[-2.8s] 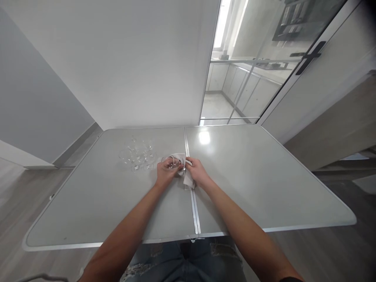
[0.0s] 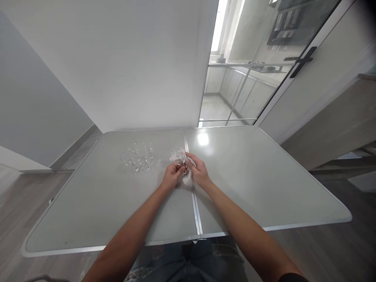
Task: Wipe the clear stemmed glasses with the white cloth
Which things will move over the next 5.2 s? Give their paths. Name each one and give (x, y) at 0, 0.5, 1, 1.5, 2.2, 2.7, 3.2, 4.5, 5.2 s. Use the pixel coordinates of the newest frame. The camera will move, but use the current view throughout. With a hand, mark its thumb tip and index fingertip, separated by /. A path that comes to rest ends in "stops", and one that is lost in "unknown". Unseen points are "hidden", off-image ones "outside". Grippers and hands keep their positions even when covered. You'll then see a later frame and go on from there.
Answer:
white cloth: (184, 166) (193, 178) (204, 173) (208, 170) (207, 169) (207, 168) (207, 169) (181, 163) (188, 160)
clear stemmed glass: (182, 164) (183, 164) (203, 150) (210, 150) stops
clear stemmed glass: (147, 161) (147, 161) (147, 161) (147, 161) (147, 161) (147, 161) (151, 162) (156, 156) (182, 163)
left hand: (186, 167)/(186, 170) (183, 165)/(182, 163) (186, 166)/(183, 159) (185, 167)/(183, 168) (160, 179)/(157, 180) (154, 172)/(142, 167) (158, 165)/(154, 164) (171, 157)/(168, 159) (184, 172)/(180, 161)
right hand: (188, 160)/(184, 154) (183, 168)/(182, 165) (200, 156)/(198, 157) (206, 154)/(206, 154) (206, 155)/(206, 155) (205, 155)/(206, 154) (205, 156)/(210, 154) (186, 156)/(184, 161) (193, 161)/(192, 154)

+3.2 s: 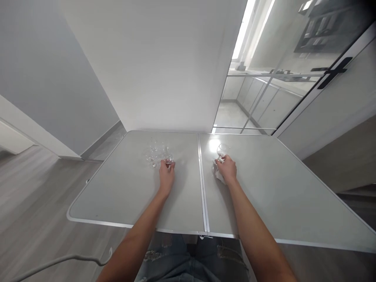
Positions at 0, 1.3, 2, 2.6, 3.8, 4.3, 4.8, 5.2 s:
white cloth: (219, 173) (195, 164) (202, 161) (207, 160) (205, 165) (207, 160) (205, 162) (206, 167)
clear stemmed glass: (169, 159) (173, 154) (195, 164) (197, 167) (200, 166) stops
left hand: (174, 162)/(171, 162) (186, 157)/(183, 158) (197, 172)/(194, 161) (200, 176)/(198, 163) stops
right hand: (217, 160)/(222, 159) (200, 157)/(198, 162) (206, 162)/(206, 156) (209, 169)/(202, 158) (209, 166)/(203, 155) (208, 166)/(202, 155) (206, 168)/(200, 159) (210, 165)/(206, 155)

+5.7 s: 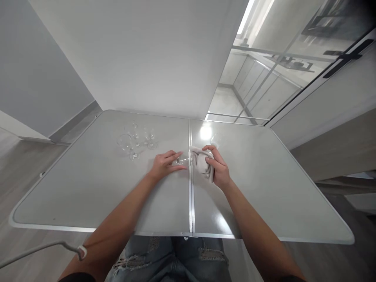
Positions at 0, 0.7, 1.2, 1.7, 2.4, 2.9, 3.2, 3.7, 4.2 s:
white cloth: (201, 163) (198, 160) (198, 163) (192, 158) (198, 163) (199, 158) (204, 154) (196, 160) (194, 159)
clear stemmed glass: (187, 161) (187, 164) (186, 166) (185, 169) (187, 169) (193, 167) (198, 161) (195, 162) (195, 161)
left hand: (185, 168)/(183, 153) (183, 161)/(189, 164) (182, 165)/(190, 168) (182, 162)/(189, 171) (184, 160)/(191, 172) (190, 163)/(193, 171) (195, 170)/(192, 175) (191, 168)/(186, 177) (190, 169)/(187, 177)
right hand: (207, 158)/(203, 149) (203, 156)/(203, 144) (203, 155)/(201, 162) (205, 171)/(198, 164) (204, 174)/(199, 162) (194, 174)/(196, 156) (202, 159)/(202, 154) (198, 183)/(193, 164) (199, 169)/(198, 162)

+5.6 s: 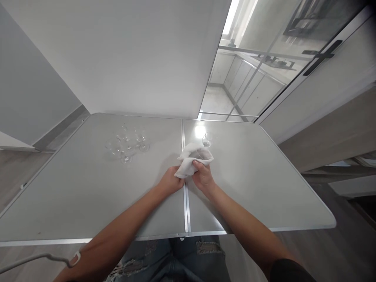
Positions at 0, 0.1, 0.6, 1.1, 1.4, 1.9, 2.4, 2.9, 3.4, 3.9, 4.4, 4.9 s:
white cloth: (193, 158) (193, 158) (193, 159) (199, 164) (197, 159) (209, 154) (195, 158) (197, 168) (196, 164) (197, 163) (202, 164) (207, 156)
clear stemmed glass: (193, 160) (194, 160) (194, 161) (197, 165) (195, 161) (196, 162) (189, 161) (194, 164) (191, 159) (192, 161) (195, 160) (175, 152)
left hand: (184, 178)/(185, 180) (185, 178)/(186, 181) (187, 175)/(185, 182) (191, 179)/(186, 189) (181, 176)/(182, 176) (184, 171)/(182, 175) (179, 163)/(176, 167) (186, 171)/(181, 180) (181, 166)/(176, 172) (184, 168)/(179, 174) (185, 170)/(177, 176) (176, 159)/(178, 165)
right hand: (193, 161)/(195, 157) (195, 160)/(195, 155) (193, 160)/(194, 155) (204, 168)/(193, 161) (195, 159)/(196, 154) (215, 145)/(210, 148) (194, 158)/(195, 145) (201, 161)/(199, 146) (199, 157)/(196, 140) (201, 154)/(198, 139) (208, 148)/(204, 148) (214, 148)/(215, 137)

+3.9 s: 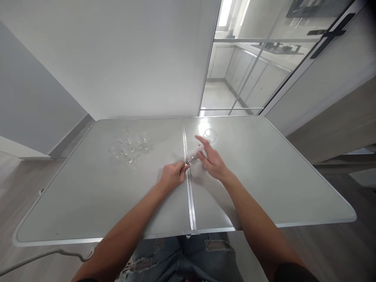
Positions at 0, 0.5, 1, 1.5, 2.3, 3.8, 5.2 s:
white cloth: (197, 161) (203, 162) (208, 153) (187, 164) (195, 161) (190, 174) (193, 174)
clear stemmed glass: (194, 159) (196, 159) (175, 151) (180, 153) (176, 153) (175, 156) (174, 155)
left hand: (185, 167)/(181, 173) (186, 169)/(179, 175) (176, 159)/(179, 164) (183, 160)/(184, 163) (180, 158)/(181, 162) (171, 155)/(177, 148) (169, 158)/(174, 148)
right hand: (200, 151)/(196, 137) (207, 146)/(203, 145) (214, 144)/(215, 134) (189, 158)/(190, 141) (202, 150)/(201, 141) (184, 164)/(182, 167) (185, 163)/(184, 169)

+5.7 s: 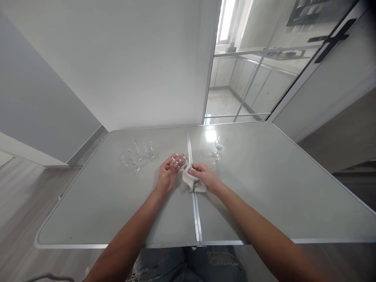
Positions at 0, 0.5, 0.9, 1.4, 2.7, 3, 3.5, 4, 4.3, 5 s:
white cloth: (192, 179) (192, 177) (193, 171) (195, 174) (188, 179) (186, 178) (188, 179) (185, 177) stops
clear stemmed glass: (179, 163) (177, 162) (176, 160) (174, 170) (168, 169) stops
left hand: (175, 166)/(178, 155) (174, 164)/(176, 154) (173, 165)/(170, 152) (185, 170)/(182, 168) (180, 166)/(178, 165) (180, 166)/(177, 166) (179, 165)/(176, 165) (182, 169)/(179, 169) stops
right hand: (188, 172)/(189, 175) (191, 164)/(190, 168) (194, 160)/(191, 161) (200, 157)/(195, 162) (187, 173)/(183, 169) (187, 177)/(183, 169) (189, 180)/(185, 168) (186, 179)/(181, 167) (187, 181)/(183, 166) (187, 180)/(184, 165)

